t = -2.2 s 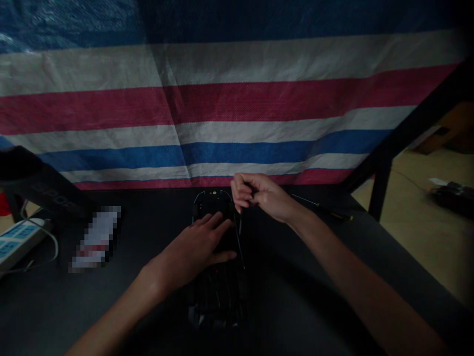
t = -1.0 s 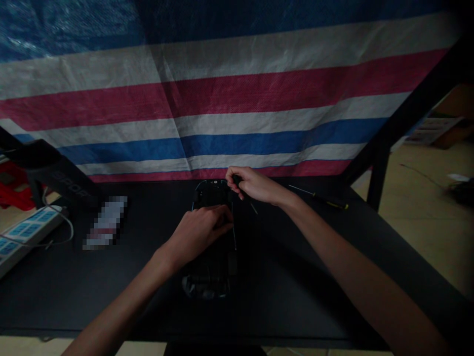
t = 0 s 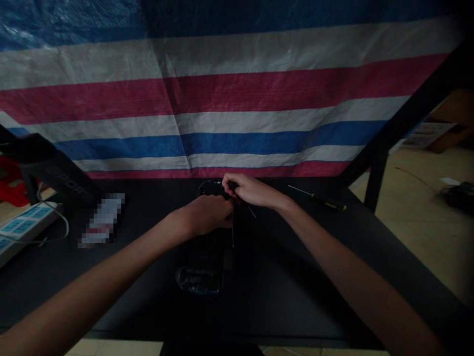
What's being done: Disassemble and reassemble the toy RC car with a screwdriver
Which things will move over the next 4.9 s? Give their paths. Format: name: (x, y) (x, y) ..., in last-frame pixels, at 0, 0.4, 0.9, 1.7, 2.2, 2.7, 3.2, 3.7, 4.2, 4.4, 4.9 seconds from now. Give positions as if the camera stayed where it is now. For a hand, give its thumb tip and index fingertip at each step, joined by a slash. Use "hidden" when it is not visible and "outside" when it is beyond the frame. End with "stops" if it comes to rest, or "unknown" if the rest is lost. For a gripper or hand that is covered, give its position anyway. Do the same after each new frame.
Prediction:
small black-handled screwdriver: (241, 198) (243, 195) (248, 191) (247, 191) (247, 192) (247, 192) (246, 193) (248, 189) (252, 179) (249, 177) (210, 192)
left hand: (230, 221)/(227, 220) (230, 214)/(228, 214) (230, 211)/(230, 213) (232, 222)/(231, 219) (233, 221)/(230, 225) (225, 214)/(236, 221) (236, 216)/(235, 218) (244, 219)/(241, 220) (218, 192)/(218, 183) (205, 194)/(203, 178) (199, 203)/(197, 186)
right hand: (238, 196)/(229, 192) (240, 194)/(229, 189) (244, 189)/(234, 183) (244, 190)/(234, 184) (245, 191)/(233, 185) (244, 191)/(232, 186) (242, 191)/(231, 187) (245, 187)/(235, 182) (250, 175)/(242, 169) (246, 174)/(239, 166) (215, 193)/(208, 184)

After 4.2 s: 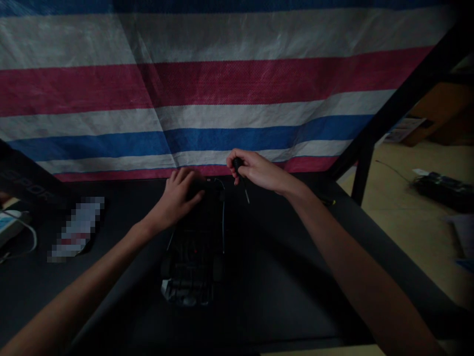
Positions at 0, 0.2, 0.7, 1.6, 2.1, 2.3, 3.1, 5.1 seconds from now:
small black-handled screwdriver: (241, 178) (238, 176) (196, 194) (165, 203) (169, 205) (169, 209) (166, 211) (164, 210)
left hand: (206, 193)/(206, 183) (192, 195)/(190, 177) (185, 205)/(184, 187) (178, 211)/(182, 192) (178, 209)/(183, 195) (178, 211)/(182, 196) (180, 211)/(186, 197) (173, 213)/(182, 192)
right hand: (240, 174)/(230, 167) (235, 172)/(227, 164) (202, 195)/(193, 186) (156, 208)/(157, 210) (160, 205)/(162, 205) (162, 212)/(157, 210) (165, 212)/(155, 211) (149, 212)/(158, 217)

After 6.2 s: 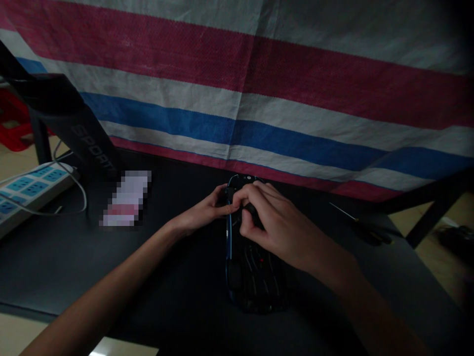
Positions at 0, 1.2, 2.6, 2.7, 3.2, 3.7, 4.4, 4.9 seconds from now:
small black-handled screwdriver: (250, 212) (245, 221) (247, 216) (251, 220) (250, 215) (251, 211) (248, 218) (246, 224)
right hand: (244, 212)/(235, 211) (239, 220)/(230, 217) (242, 217)/(231, 215) (238, 213)/(236, 215) (236, 214)/(234, 215) (235, 207)/(238, 210) (243, 217)/(234, 234) (234, 221)/(224, 226)

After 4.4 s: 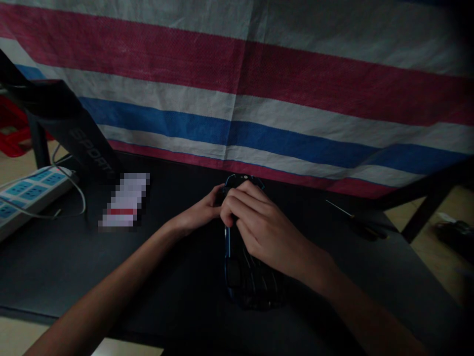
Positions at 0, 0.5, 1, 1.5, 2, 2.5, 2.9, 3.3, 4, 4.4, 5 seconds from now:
small black-handled screwdriver: (244, 215) (242, 221) (246, 205) (252, 213) (249, 212) (249, 206) (243, 202) (247, 209) (251, 208) (252, 199) (296, 207)
right hand: (239, 215)/(230, 231) (230, 218)/(220, 223) (237, 208)/(232, 205) (246, 210)/(226, 215) (241, 219)/(220, 211) (239, 204)/(219, 193) (235, 204)/(231, 197) (244, 216)/(227, 205) (249, 214)/(238, 210) (252, 210)/(243, 207) (289, 189)/(282, 180)

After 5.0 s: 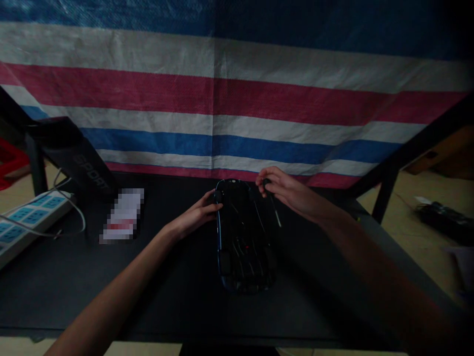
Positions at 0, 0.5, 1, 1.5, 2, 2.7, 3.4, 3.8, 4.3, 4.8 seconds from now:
small black-handled screwdriver: (272, 201) (277, 230) hidden hidden hidden hidden hidden hidden hidden hidden
blue toy car body shell: (240, 238) (240, 237) (234, 241) (230, 243) (225, 244) (236, 235) (237, 234) (237, 230) (238, 231) (237, 235)
black toy car chassis: (243, 235) (243, 233) (245, 236) (244, 236) (248, 242) (285, 224) (282, 233) (280, 238) (283, 236) (283, 234)
left hand: (223, 205)/(222, 189) (221, 212)/(223, 188) (224, 215)/(222, 186) (225, 214)/(222, 185) (226, 213)/(224, 188) (224, 207)/(221, 185) stops
right hand: (264, 187)/(258, 180) (268, 210)/(263, 206) (212, 196)/(227, 177) (217, 192)/(228, 177) (222, 219)/(225, 186) (290, 204)/(281, 197) (287, 214)/(284, 208) stops

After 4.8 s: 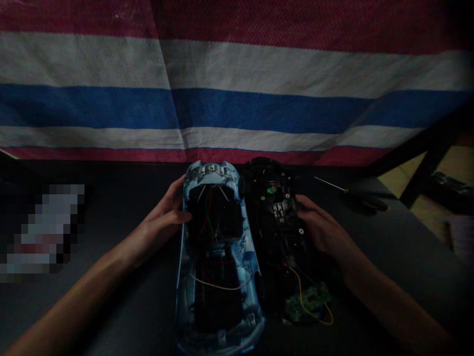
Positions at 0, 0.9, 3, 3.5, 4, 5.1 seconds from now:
black toy car chassis: (284, 239) (283, 240) (291, 246) (291, 245) (290, 243) (288, 235)

